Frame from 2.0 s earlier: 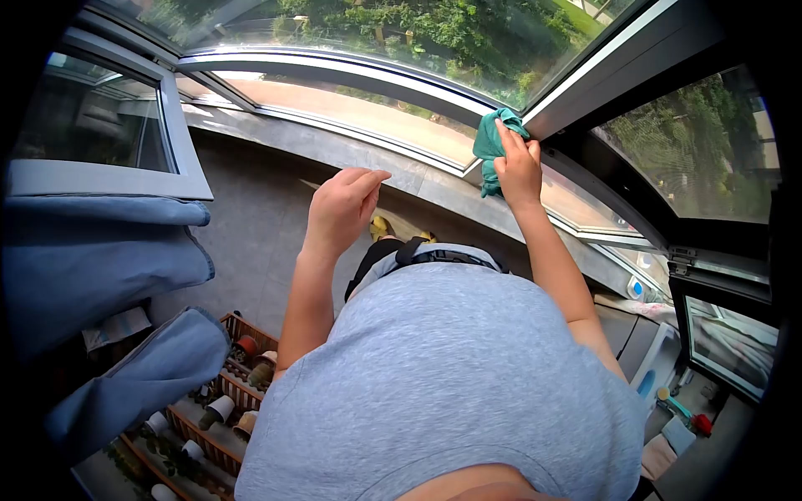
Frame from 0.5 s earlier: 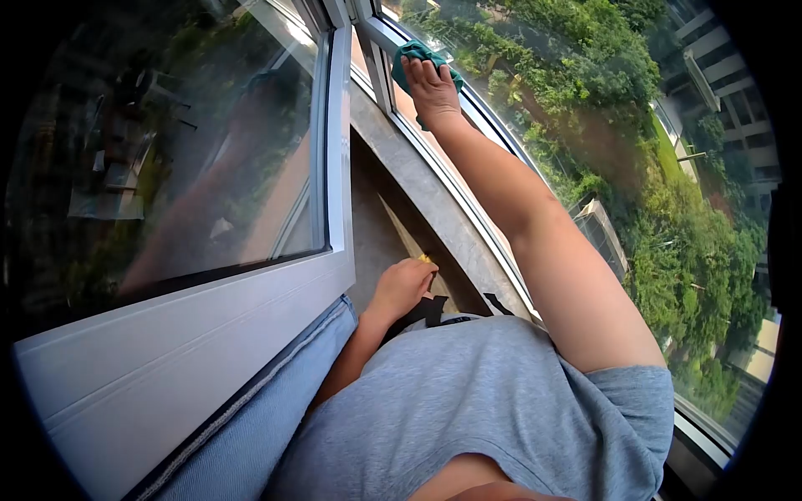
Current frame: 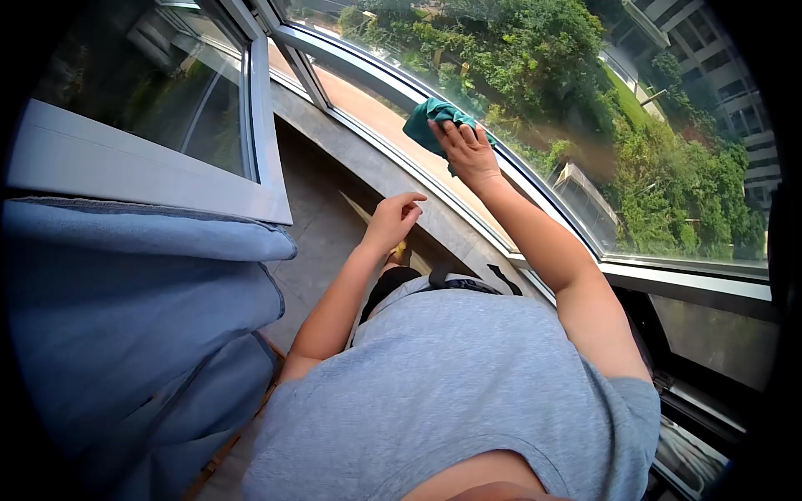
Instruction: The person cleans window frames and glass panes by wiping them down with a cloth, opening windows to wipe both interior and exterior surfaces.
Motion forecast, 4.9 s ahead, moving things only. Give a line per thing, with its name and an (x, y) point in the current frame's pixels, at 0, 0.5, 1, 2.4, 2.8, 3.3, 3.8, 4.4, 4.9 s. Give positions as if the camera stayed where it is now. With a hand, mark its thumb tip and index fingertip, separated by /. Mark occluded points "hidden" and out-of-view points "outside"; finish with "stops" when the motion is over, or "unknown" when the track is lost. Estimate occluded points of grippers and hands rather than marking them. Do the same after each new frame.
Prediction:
teal cleaning cloth: (435, 127) (560, 243) (548, 234) hidden (736, 245) hidden hidden hidden hidden
left hand: (419, 215)/(423, 207) (493, 257)/(494, 251) (504, 215)/(523, 232) unknown
right hand: (456, 145)/(432, 122) (570, 252)/(564, 233) (559, 255)/(548, 236) unknown

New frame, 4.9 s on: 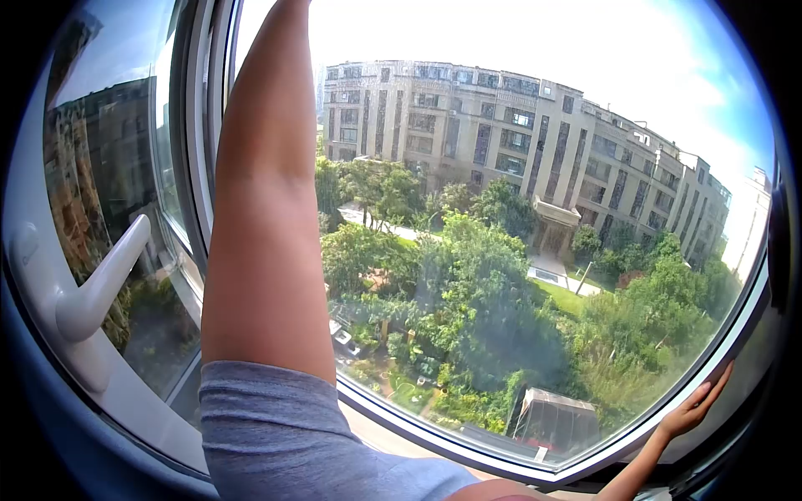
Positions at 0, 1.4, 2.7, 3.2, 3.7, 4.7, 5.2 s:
teal cleaning cloth: hidden hidden (239, 99) outside (757, 216) (538, 151) (252, 184)

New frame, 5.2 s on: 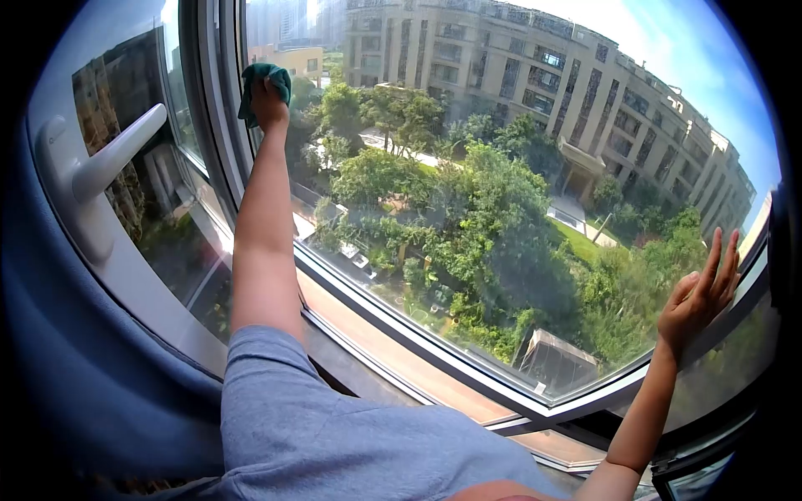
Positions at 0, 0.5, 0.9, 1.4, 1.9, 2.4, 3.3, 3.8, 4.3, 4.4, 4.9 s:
teal cleaning cloth: (264, 89) (650, 50) (765, 171) (694, 165) (281, 25) outside (673, 303) outside (259, 91) (266, 86) (638, 113)
right hand: (703, 273)/(719, 225) (702, 275)/(716, 230) (697, 310)/(694, 300) (712, 318)/(713, 308) (714, 317)/(712, 306) (713, 315)/(714, 309) (711, 322)/(714, 322) (712, 321)/(712, 314) (713, 318)/(711, 311) (714, 317)/(710, 311) (719, 317)/(723, 308)

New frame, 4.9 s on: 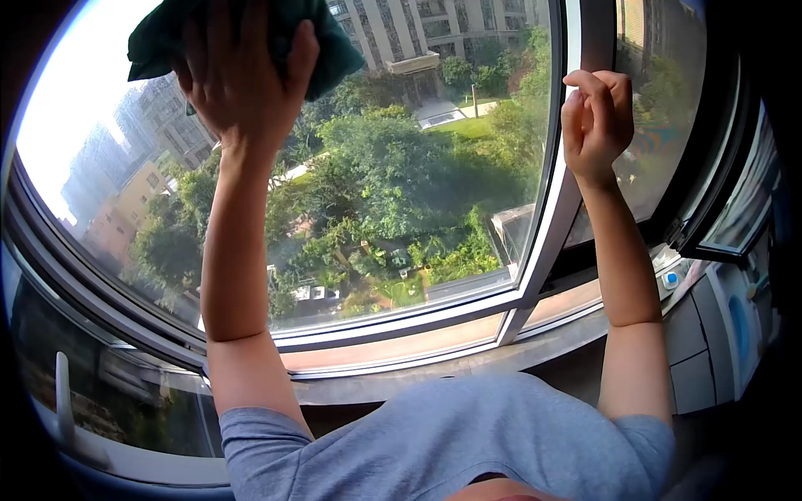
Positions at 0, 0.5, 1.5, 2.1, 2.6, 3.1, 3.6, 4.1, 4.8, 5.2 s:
teal cleaning cloth: (248, 40) (515, 162) hidden (169, 319) (187, 221) (513, 178) (247, 139) (127, 287) (199, 271) (442, 162)
left hand: (305, 26)/outside (542, 202)/(549, 166) (110, 213)/(93, 206) (159, 314)/(160, 309) (208, 198)/(171, 193) (537, 214)/(545, 186) (282, 164)/(252, 111) (132, 282)/(129, 274) (215, 267)/(188, 263) (489, 194)/(484, 159)
right hand: (573, 87)/(567, 76) (583, 84)/(576, 78) (612, 73)/(606, 69) (620, 69)/(624, 67) (603, 72)/(601, 67) (576, 76)/(574, 79) (589, 78)/(582, 77) (617, 76)/(612, 70) (617, 72)/(615, 68) (590, 71)/(588, 70)

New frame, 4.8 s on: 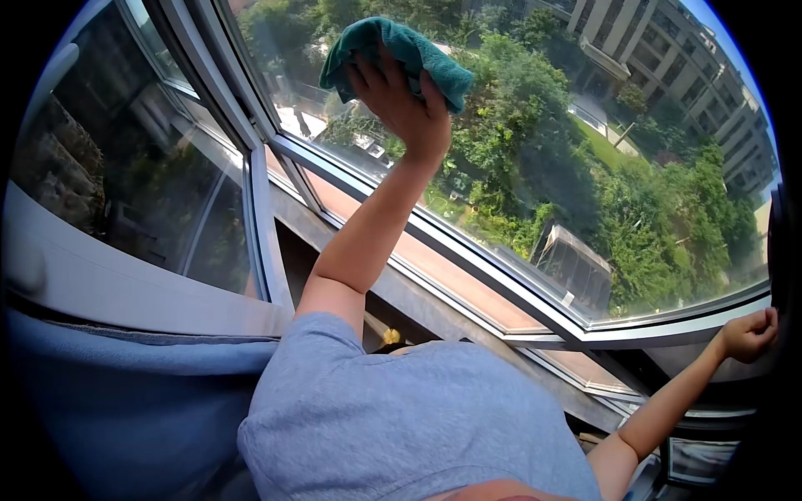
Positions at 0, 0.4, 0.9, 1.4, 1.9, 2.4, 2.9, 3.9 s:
teal cleaning cloth: (395, 60) (692, 236) (662, 298) (530, 181) (310, 101) (280, 126) (454, 182) (287, 117)
left hand: (427, 75)/(381, 40) (684, 287)/(711, 273) (645, 320)/(667, 325) (536, 227)/(552, 206) (333, 114)/(308, 81) (281, 114)/(283, 113) (493, 212)/(462, 175) (296, 111)/(297, 109)

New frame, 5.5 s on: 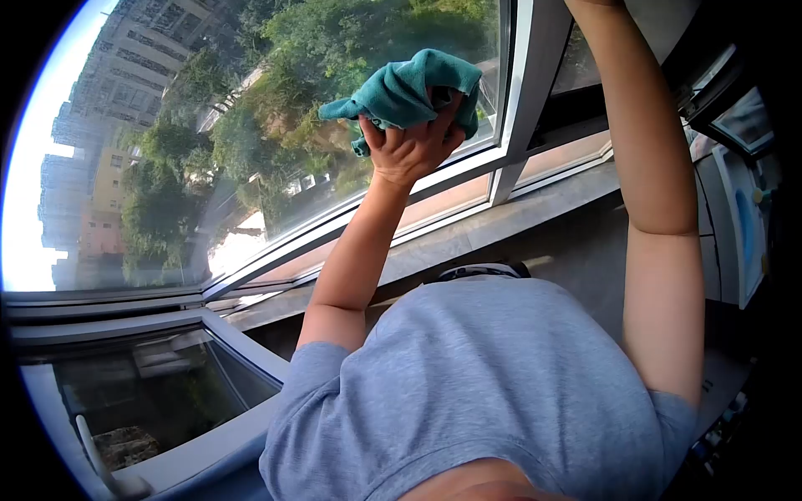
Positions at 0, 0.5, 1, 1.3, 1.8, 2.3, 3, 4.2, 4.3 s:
teal cleaning cloth: hidden hidden (450, 175) (331, 231) (222, 255) (442, 137) hidden hidden hidden

